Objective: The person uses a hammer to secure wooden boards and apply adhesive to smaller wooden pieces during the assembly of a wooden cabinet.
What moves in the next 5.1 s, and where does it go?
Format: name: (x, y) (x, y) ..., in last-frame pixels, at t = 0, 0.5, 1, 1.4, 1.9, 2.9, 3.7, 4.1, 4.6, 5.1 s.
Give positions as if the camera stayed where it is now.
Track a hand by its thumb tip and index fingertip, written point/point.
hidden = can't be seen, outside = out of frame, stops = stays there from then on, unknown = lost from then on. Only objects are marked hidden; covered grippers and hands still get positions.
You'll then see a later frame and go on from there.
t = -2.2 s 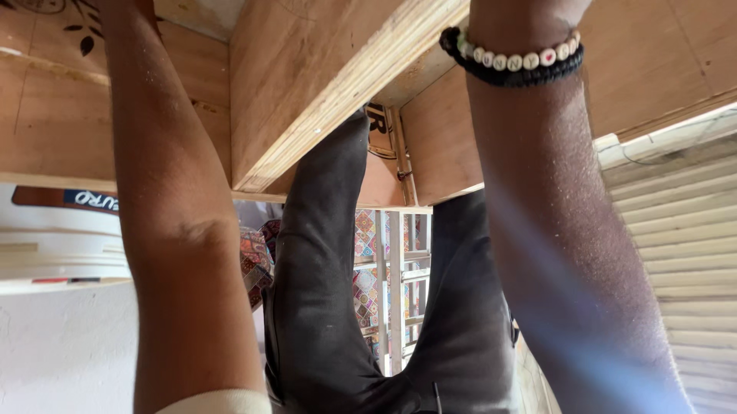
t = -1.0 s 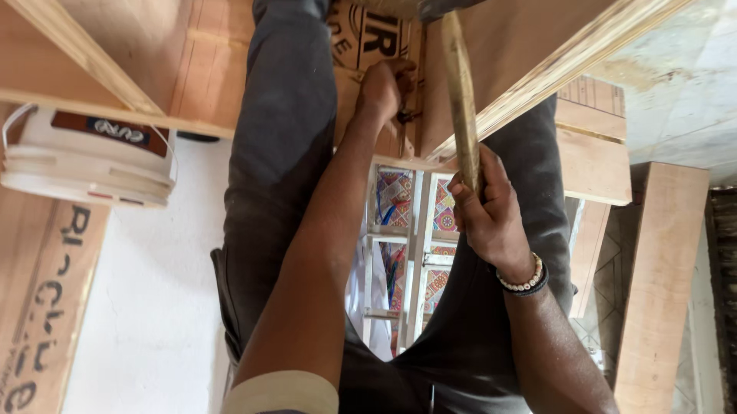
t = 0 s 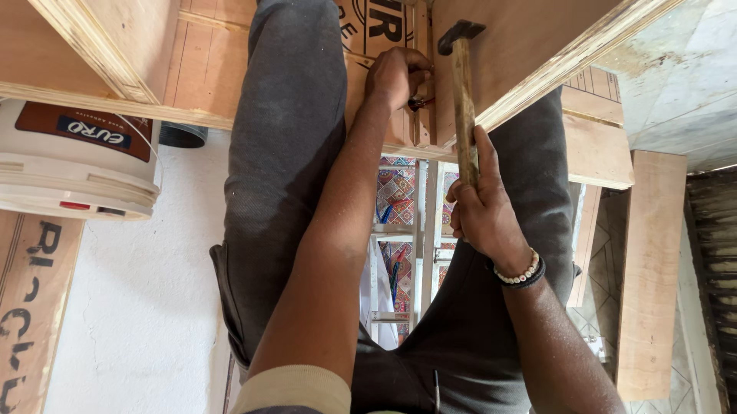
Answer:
wooden-handled hammer: (464, 109) (462, 111) (449, 114) (448, 111) (469, 92) (442, 112) (448, 102) (574, 70) (451, 92) (459, 91)
left hand: (413, 69)/(427, 68) (404, 58)/(429, 71) (411, 66)/(418, 70) (397, 55)/(413, 61) (398, 89)/(401, 64) (398, 91)/(398, 66) (400, 91)/(397, 71) (408, 92)/(400, 68) (406, 90)/(402, 71) (404, 84)/(401, 66)
right hand: (462, 187)/(483, 128) (461, 185)/(477, 129) (454, 184)/(465, 124) (452, 180)/(464, 122) (468, 181)/(485, 124) (451, 175)/(464, 113) (443, 181)/(460, 126) (471, 164)/(495, 111) (452, 170)/(482, 115) (450, 170)/(468, 116)

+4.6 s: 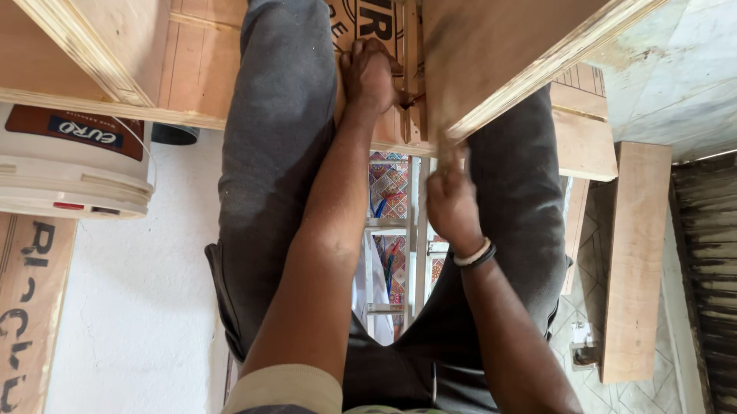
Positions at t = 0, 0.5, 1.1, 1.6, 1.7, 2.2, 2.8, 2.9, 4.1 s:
wooden-handled hammer: (443, 103) (451, 103) (509, 85) (429, 118) (487, 65) (479, 110) (664, 200) (637, 209) (569, 129)
left hand: (398, 99)/(393, 82) (395, 94)/(392, 77) (391, 97)/(386, 80) (388, 93)/(383, 76) (387, 94)/(382, 77) (394, 100)/(378, 79) (420, 82)/(372, 44) (406, 105)/(363, 69) (344, 126)/(362, 112)
right hand: (446, 178)/(473, 125) (445, 178)/(460, 126) (445, 185)/(462, 135) (442, 188)/(449, 129) (466, 186)/(486, 130) (467, 213)/(486, 151) (641, 309)/(682, 213) (620, 308)/(656, 216) (507, 171)/(535, 130)

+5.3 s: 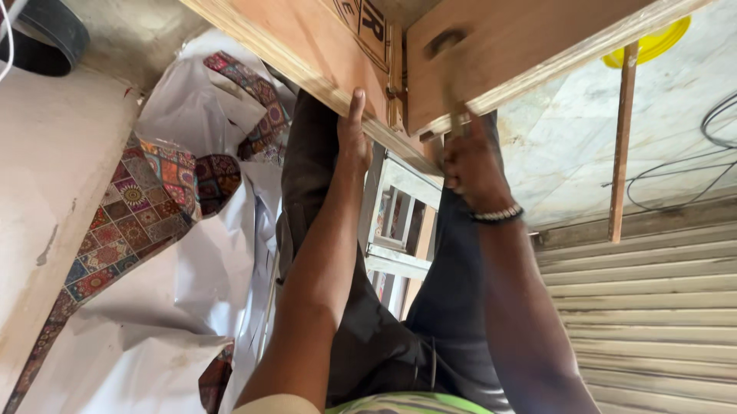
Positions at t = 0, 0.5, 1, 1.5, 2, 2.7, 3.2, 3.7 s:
wooden-handled hammer: (454, 101) (533, 62) (557, 72) (531, 54) (483, 75) hidden hidden hidden
left hand: (358, 93)/(363, 91) (362, 93)/(362, 91) (363, 87)/(363, 86) (367, 83)/(361, 79) (364, 98)/(360, 118) outside (719, 11)/outside outside
right hand: (456, 145)/(471, 103) (496, 123)/(505, 107) (494, 106)/(502, 94) (454, 112)/(462, 99) (476, 155)/(494, 103) (717, 13)/outside outside outside

